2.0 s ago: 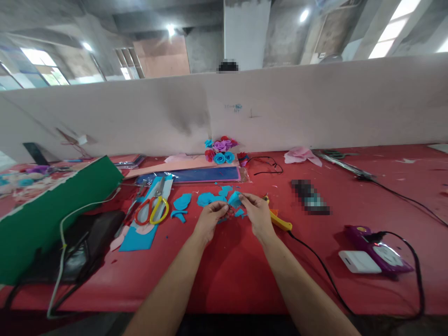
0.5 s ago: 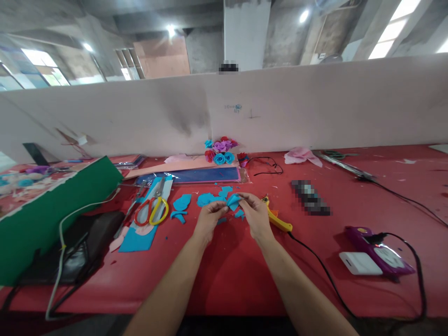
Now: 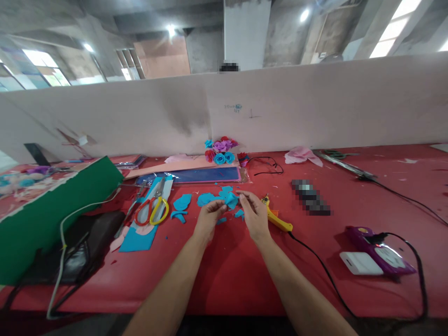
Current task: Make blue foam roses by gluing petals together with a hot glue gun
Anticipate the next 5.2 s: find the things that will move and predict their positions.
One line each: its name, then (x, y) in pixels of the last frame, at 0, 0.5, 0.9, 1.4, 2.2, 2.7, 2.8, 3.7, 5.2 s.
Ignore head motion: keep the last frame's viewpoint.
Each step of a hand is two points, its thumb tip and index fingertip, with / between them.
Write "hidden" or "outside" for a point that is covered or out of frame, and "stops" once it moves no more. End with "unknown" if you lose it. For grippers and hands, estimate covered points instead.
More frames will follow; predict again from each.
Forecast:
blue foam rose bud: (230, 201) (226, 194) (226, 193) (224, 193) (222, 194) (222, 193) (221, 193) (220, 195) (220, 199)
left hand: (229, 206)/(228, 204) (225, 202)/(222, 200) (227, 203)/(223, 201) (222, 201)/(221, 197) (222, 200)/(223, 202) (224, 202)/(224, 204) (223, 201)/(225, 203) (223, 205)/(219, 207) (226, 206)/(220, 210)
right hand: (242, 197)/(237, 193) (224, 210)/(221, 205) (226, 207)/(223, 205) (227, 205)/(226, 203) (226, 209)/(220, 208) (222, 210)/(218, 208) (222, 211)/(218, 208) (219, 213)/(215, 213) (223, 210)/(218, 210)

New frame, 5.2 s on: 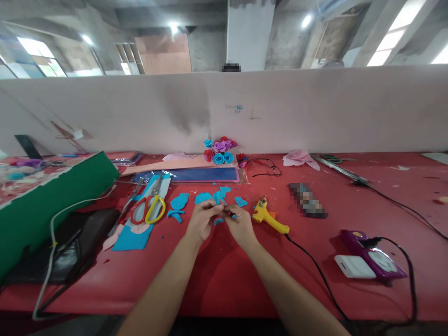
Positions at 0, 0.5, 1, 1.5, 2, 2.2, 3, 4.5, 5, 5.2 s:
left hand: (223, 207)/(217, 211) (225, 208)/(222, 210) (225, 208)/(223, 209) (225, 208)/(226, 205) (227, 209)/(230, 206) (226, 207)/(228, 203) (223, 208)/(225, 204) (222, 216)/(221, 191) (224, 208)/(221, 204) (223, 206)/(220, 209)

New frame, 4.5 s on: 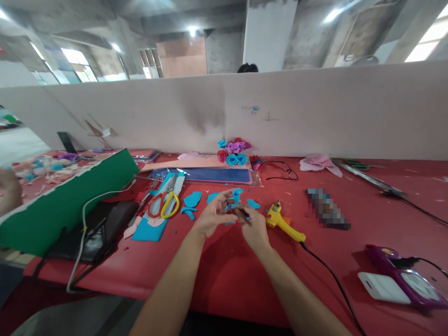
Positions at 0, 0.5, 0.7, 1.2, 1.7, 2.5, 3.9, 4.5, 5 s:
blue foam rose bud: (236, 200) (234, 198) (232, 199) (231, 201) (233, 201) (232, 198) (241, 202) (243, 200) (249, 203)
left hand: (236, 217)/(235, 192) (238, 209)/(234, 205) (236, 207)/(233, 209) (236, 209)/(229, 207) (237, 209)/(229, 212) (239, 210)/(237, 208) (244, 211)/(244, 209) (242, 210)/(243, 210) (238, 208)/(236, 206)
right hand: (237, 210)/(231, 210) (237, 212)/(231, 212) (237, 213)/(230, 213) (231, 215)/(226, 215) (230, 214)/(226, 215) (234, 211)/(230, 214) (238, 207)/(236, 210) (237, 207)/(239, 202) (255, 200)/(248, 210)

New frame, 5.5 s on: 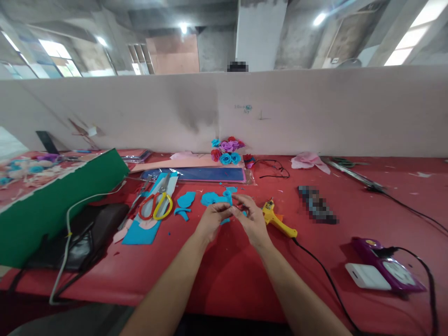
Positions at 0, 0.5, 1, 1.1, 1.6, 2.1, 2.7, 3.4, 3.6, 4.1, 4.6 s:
blue foam rose bud: (229, 198) (233, 202) (233, 198) (235, 198) (236, 198) (239, 196) (226, 198) (232, 203) (233, 206) (226, 196) (205, 181)
left hand: (236, 209)/(235, 211) (233, 209)/(235, 212) (227, 202)/(227, 206) (226, 201)/(226, 209) (225, 199)/(226, 209) (227, 200)/(226, 211) (233, 207)/(235, 212) (235, 206)/(238, 206) (236, 207)/(239, 207) (232, 204)/(235, 203) (208, 191)/(210, 196)
right hand: (233, 207)/(232, 197) (233, 207)/(230, 205) (232, 206)/(232, 206) (233, 205)/(232, 204) (236, 204)/(231, 206) (238, 201)/(233, 210) (231, 207)/(227, 214) (228, 210)/(225, 212) (228, 212)/(225, 211) (226, 210)/(222, 212) (225, 213)/(221, 212)

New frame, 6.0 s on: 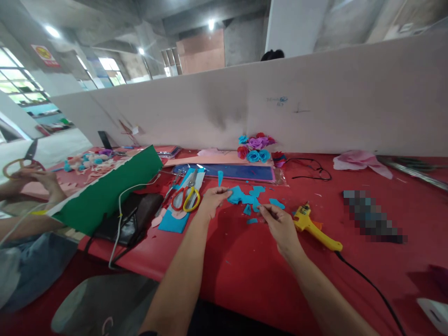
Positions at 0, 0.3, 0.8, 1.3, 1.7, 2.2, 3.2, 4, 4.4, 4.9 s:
blue foam rose bud: (221, 178) (243, 188) (243, 188) (239, 192) (236, 187) (233, 183) (242, 186) hidden hidden hidden
yellow hot glue gun: (314, 229) (314, 229) (314, 229) (314, 229) (314, 229) (314, 229) (314, 229) (314, 229) (306, 224) (321, 238)
blue foam petal: hidden hidden hidden hidden hidden hidden (255, 208) (263, 229) (265, 234) (265, 235)
left hand: (234, 191)/(230, 193) (250, 206)/(250, 205) (253, 207)/(250, 208) (251, 204)/(253, 204) (247, 195)/(249, 203) (250, 198)/(250, 194) (256, 203)/(253, 205) (262, 224)/(259, 221) (261, 230)/(261, 227) (260, 231)/(260, 226)
right hand: (260, 206)/(257, 208) (256, 210)/(256, 208) (257, 208)/(259, 210) (259, 207)/(259, 207) (266, 204)/(267, 205) (265, 204)/(266, 206) (258, 209)/(258, 211) (324, 239)/(320, 221) (317, 239)/(313, 223) (312, 245)/(312, 254)

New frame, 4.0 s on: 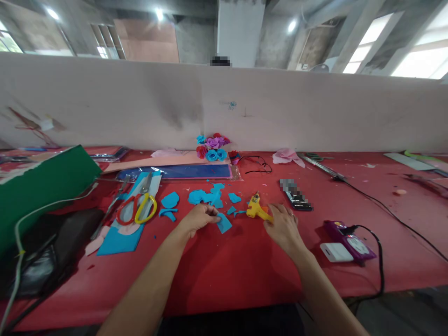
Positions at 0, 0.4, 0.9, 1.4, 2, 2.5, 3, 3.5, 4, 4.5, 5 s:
blue foam rose bud: hidden hidden hidden hidden hidden hidden hidden hidden (209, 185) (216, 187) (218, 190)
yellow hot glue gun: (260, 212) (257, 211) (265, 219) (248, 240) (248, 238) (251, 232) (259, 216) (273, 218) stops
blue foam petal: (224, 223) (226, 228) (226, 228) (225, 228) (225, 228) (225, 229) (225, 228) (221, 221) (225, 191) stops
left hand: (222, 219)/(220, 217) (222, 225)/(223, 222) (222, 226)/(221, 221) (221, 226)/(220, 221) (222, 227)/(221, 222) (222, 228)/(221, 222) (221, 224)/(221, 222) (218, 216)/(220, 211) (208, 192)/(212, 199) (216, 195)/(219, 204) (219, 198)/(220, 207)
right hand: (270, 220)/(266, 206) (265, 221)/(262, 209) (261, 227)/(262, 235) (253, 245)/(263, 264) (250, 245)/(262, 258) (253, 239)/(264, 252) (261, 224)/(265, 219) (221, 216)/(217, 211) (231, 186)/(228, 186) stops

